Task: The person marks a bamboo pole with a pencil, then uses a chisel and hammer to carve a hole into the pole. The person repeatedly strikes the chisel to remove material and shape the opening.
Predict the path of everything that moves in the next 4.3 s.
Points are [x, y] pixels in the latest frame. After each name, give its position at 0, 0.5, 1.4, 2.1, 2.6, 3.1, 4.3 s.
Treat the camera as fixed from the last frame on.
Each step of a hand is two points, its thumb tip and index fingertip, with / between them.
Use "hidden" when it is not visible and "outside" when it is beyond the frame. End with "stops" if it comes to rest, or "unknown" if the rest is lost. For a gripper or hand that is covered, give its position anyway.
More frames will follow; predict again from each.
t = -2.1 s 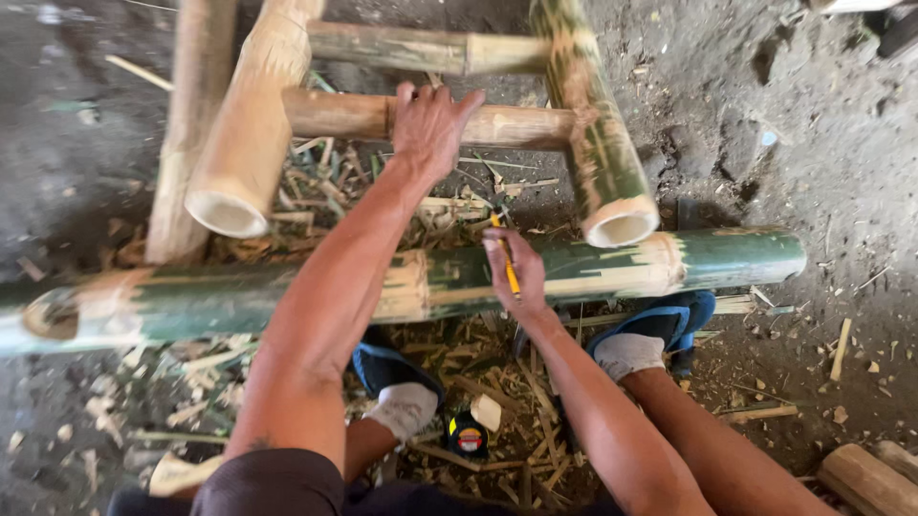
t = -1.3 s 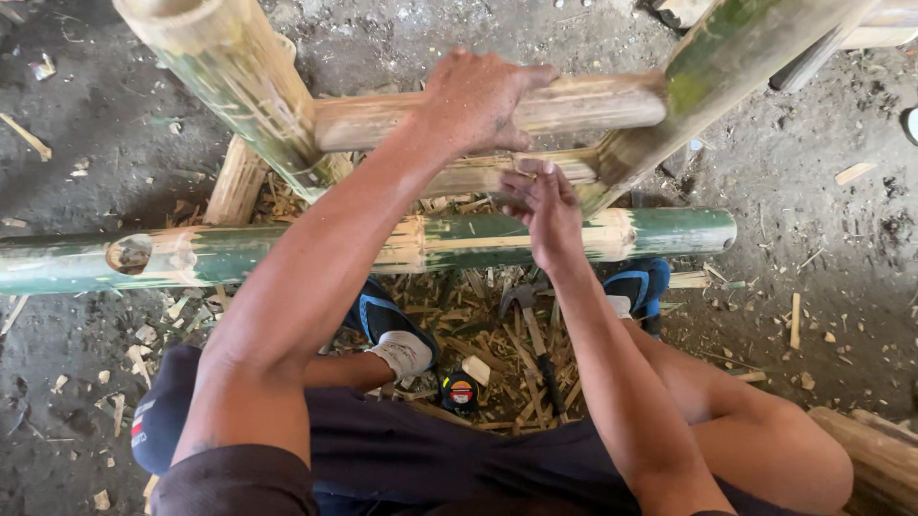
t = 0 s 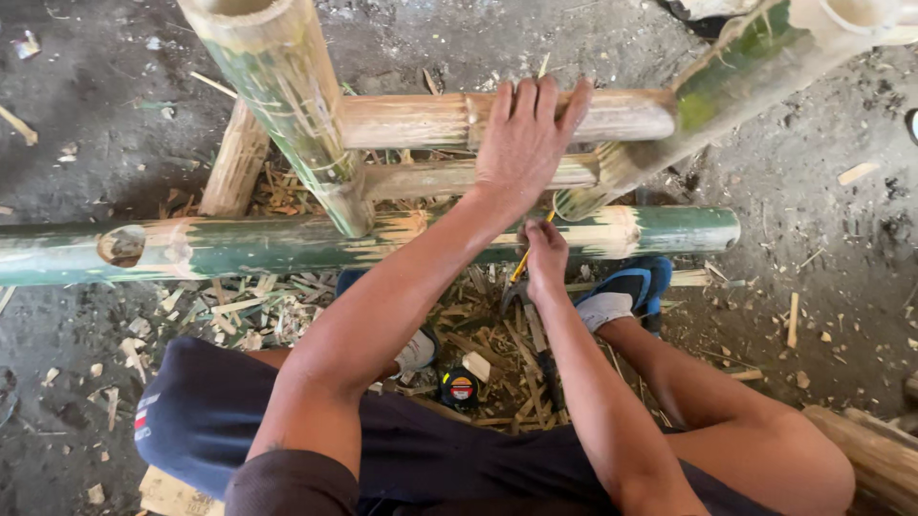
bamboo frame with two rungs: [480, 136] [508, 72] [494, 98] [501, 136] [513, 140] [493, 142] [396, 151]
yellow pencil: [529, 252] [507, 227] [652, 36] [642, 66] [624, 74] [620, 73] [412, 271]
left hand: [541, 133]/[582, 77] [554, 66]/outside [473, 140]/[432, 139] [495, 178]/[469, 181] [503, 220]/[499, 220] [367, 115]/[331, 96] [380, 186]/[305, 67]
right hand: [531, 222]/[526, 224] [499, 215]/[503, 203] [606, 129]/[618, 68] [607, 156]/[610, 101] [593, 160]/[598, 104] [569, 160]/[588, 102] [395, 272]/[402, 253]

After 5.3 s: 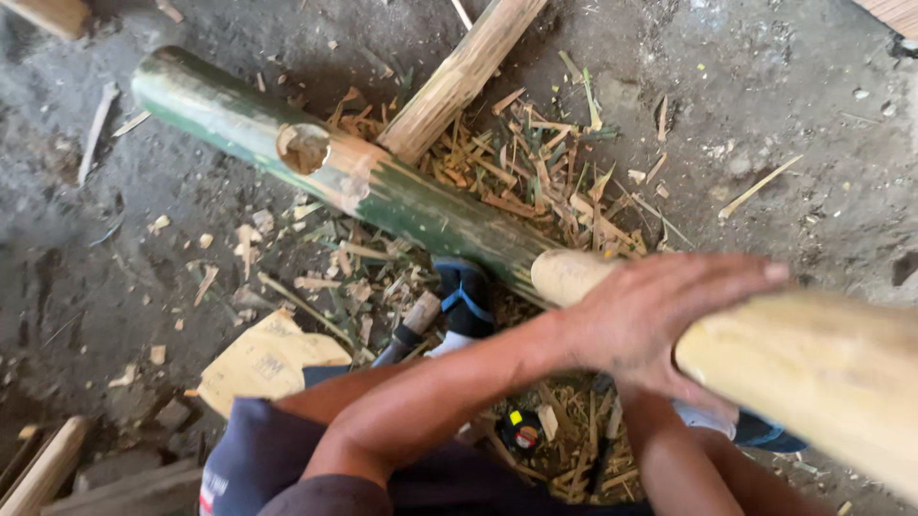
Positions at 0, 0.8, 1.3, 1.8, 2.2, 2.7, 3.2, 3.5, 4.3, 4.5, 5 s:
bamboo frame with two rungs: [775, 365] [729, 263] [844, 368] [895, 398] [892, 390] [897, 399] [896, 396] [882, 392] [873, 424] [874, 427] [870, 411]
yellow pencil: hidden [588, 254] hidden hidden hidden hidden hidden hidden [545, 355] [538, 347] [511, 312]
left hand: [725, 420]/[769, 275] [716, 345]/[752, 230] [708, 404]/[800, 253] [718, 391]/[796, 251] [722, 386]/[792, 244] [730, 391]/[797, 247] [727, 389]/[791, 243] [724, 384]/[779, 243] [717, 385]/[768, 247] [714, 386]/[765, 248] [713, 391]/[760, 252]
right hand: [509, 289]/[530, 259] [528, 298]/[547, 276] [546, 279]/[567, 258] [558, 271]/[578, 253] [556, 271]/[574, 255] [556, 269]/[571, 255] [558, 268]/[571, 257] [561, 266]/[572, 256] [533, 356]/[536, 337] [527, 352]/[538, 324] [502, 306]/[513, 293]

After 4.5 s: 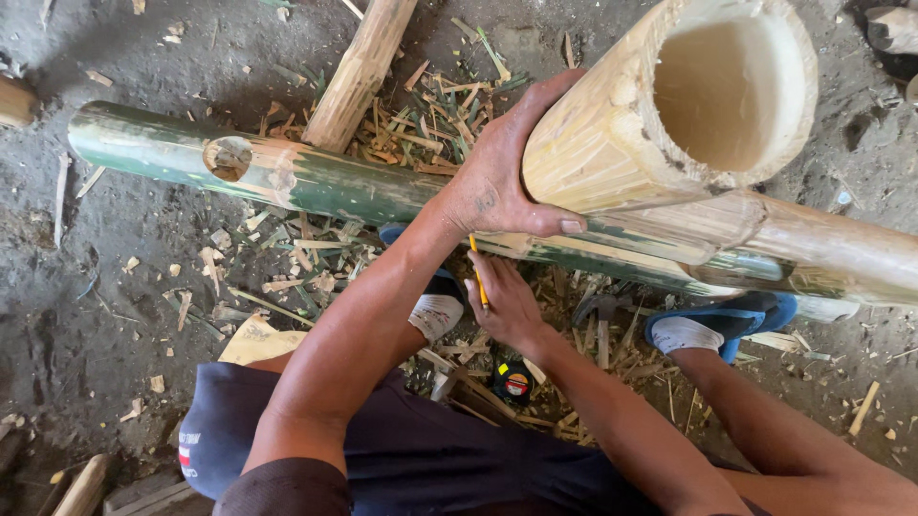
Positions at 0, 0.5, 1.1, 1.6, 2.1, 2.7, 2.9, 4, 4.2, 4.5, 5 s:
bamboo frame with two rungs: [717, 212] [713, 200] [707, 184] [711, 176] [727, 187] [722, 191] [705, 187] [715, 140] [736, 146] [758, 164] [775, 194]
yellow pencil: [479, 272] [461, 255] [479, 256] [505, 264] [535, 264] [574, 263] hidden hidden hidden hidden [643, 288]
left hand: [575, 224]/[573, 81] [578, 230]/[576, 89] [577, 231]/[577, 84] [581, 230]/[581, 83] [586, 224]/[579, 79] [583, 208]/[566, 65] [575, 205]/[562, 62] [586, 132]/[568, 13] [597, 123]/[580, 11] [608, 138]/[589, 21] [611, 172]/[592, 40]
right hand: [470, 280]/[473, 250] [450, 250]/[460, 237] [470, 254]/[477, 270] [495, 261]/[499, 269] [529, 247]/[532, 258] [547, 250]/[548, 249] [560, 224]/[563, 220] [523, 184]/[530, 168] [522, 196]/[527, 180] [536, 208]/[537, 196] [681, 273]/[651, 265]

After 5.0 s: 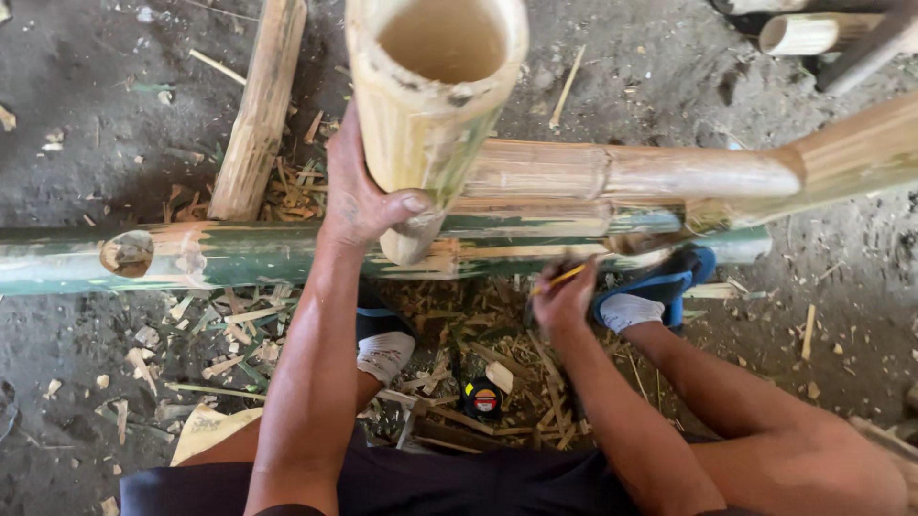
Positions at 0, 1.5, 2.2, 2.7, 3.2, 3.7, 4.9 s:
bamboo frame with two rungs: [588, 179] [505, 207] [487, 203] [487, 204] [489, 205] [487, 201] [483, 213]
yellow pencil: [564, 277] [643, 270] [625, 275] [620, 278] [614, 275] [613, 274] [624, 312]
left hand: [423, 199]/[394, 75] [593, 270]/[596, 219] [583, 262]/[577, 228] [593, 263]/[592, 230] [587, 265]/[581, 227] [588, 267]/[574, 232] [579, 265]/[576, 233]
right hand: [593, 254]/[565, 253] [628, 283]/[644, 252] [605, 280]/[617, 244] [603, 281]/[614, 250] [600, 275]/[612, 243] [600, 274]/[611, 243] [616, 306]/[620, 293]

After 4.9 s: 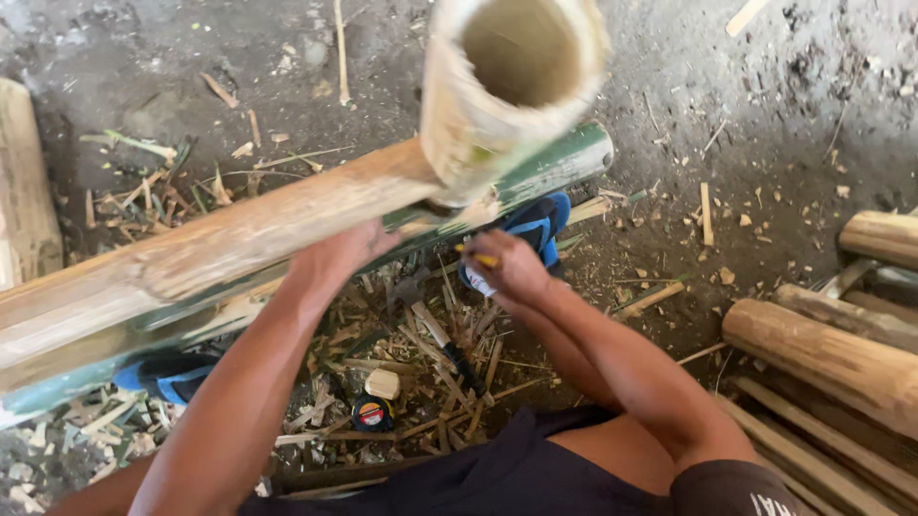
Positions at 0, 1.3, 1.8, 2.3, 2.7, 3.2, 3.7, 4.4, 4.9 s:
bamboo frame with two rungs: [244, 244] [267, 262] [258, 259] [246, 269] [242, 243] [275, 196] [269, 183] [255, 166] [256, 175]
yellow pencil: [480, 258] hidden [465, 246] [448, 253] hidden hidden hidden [507, 161] [513, 185]
left hand: [394, 239]/[376, 207] [414, 244]/[393, 214] [416, 235]/[406, 208] [425, 222]/[412, 204] [416, 223]/[393, 187] [434, 229]/[398, 175] [417, 225]/[405, 177] [415, 213]/[400, 162] [358, 236]/[322, 158]
right hand: [471, 255]/[468, 240] [501, 200]/[498, 211] [465, 249]/[456, 232] [449, 254]/[448, 237] [537, 119]/[531, 131] [439, 124]/[437, 126] [446, 135]/[435, 120] [495, 156]/[498, 164] [488, 194]/[512, 158]

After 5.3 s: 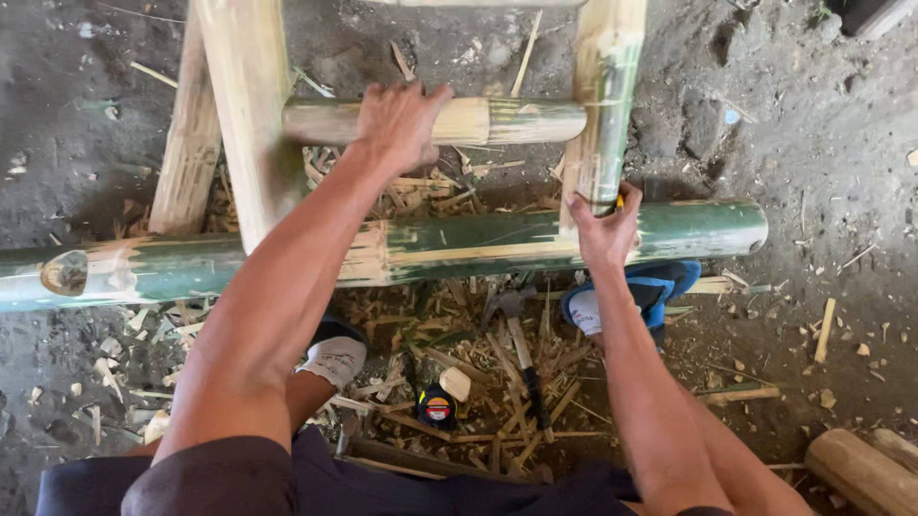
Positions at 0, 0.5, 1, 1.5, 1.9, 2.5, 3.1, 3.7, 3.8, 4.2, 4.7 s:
bamboo frame with two rungs: [430, 79] [408, 65] [430, 38] stops
yellow pencil: [620, 202] [587, 190] [574, 121] [451, 232] [410, 215] [531, 231] [447, 349] [447, 349] [447, 349] [447, 349] hidden
long green bamboo pole with a hole: [316, 258] [316, 258] [316, 258] [311, 255] [316, 264] [435, 246] [432, 232] stops
claw hammer: [522, 351] [522, 351] [522, 351] [522, 351] [522, 351] [522, 351] [522, 351] [510, 354] [484, 352] [234, 310] [162, 327]
left hand: [425, 155]/[441, 103] [410, 155]/[424, 106] [424, 124]/[425, 90] [327, 298]/[339, 214] [330, 301]/[338, 219] [446, 280]/[440, 201] [412, 301]/[416, 291] [350, 270]/[355, 258] [330, 262]/[340, 254] [159, 271]/[172, 263] [255, 342]/[249, 338]
right hand: [570, 204]/[611, 188] [545, 188]/[584, 177] [531, 136]/[568, 109] [433, 296]/[431, 233] [422, 286]/[397, 218] [507, 303]/[509, 259] [466, 351]/[466, 320] [503, 348]/[517, 330] [481, 340]/[490, 322] [257, 286]/[272, 278] [201, 316]/[233, 309]

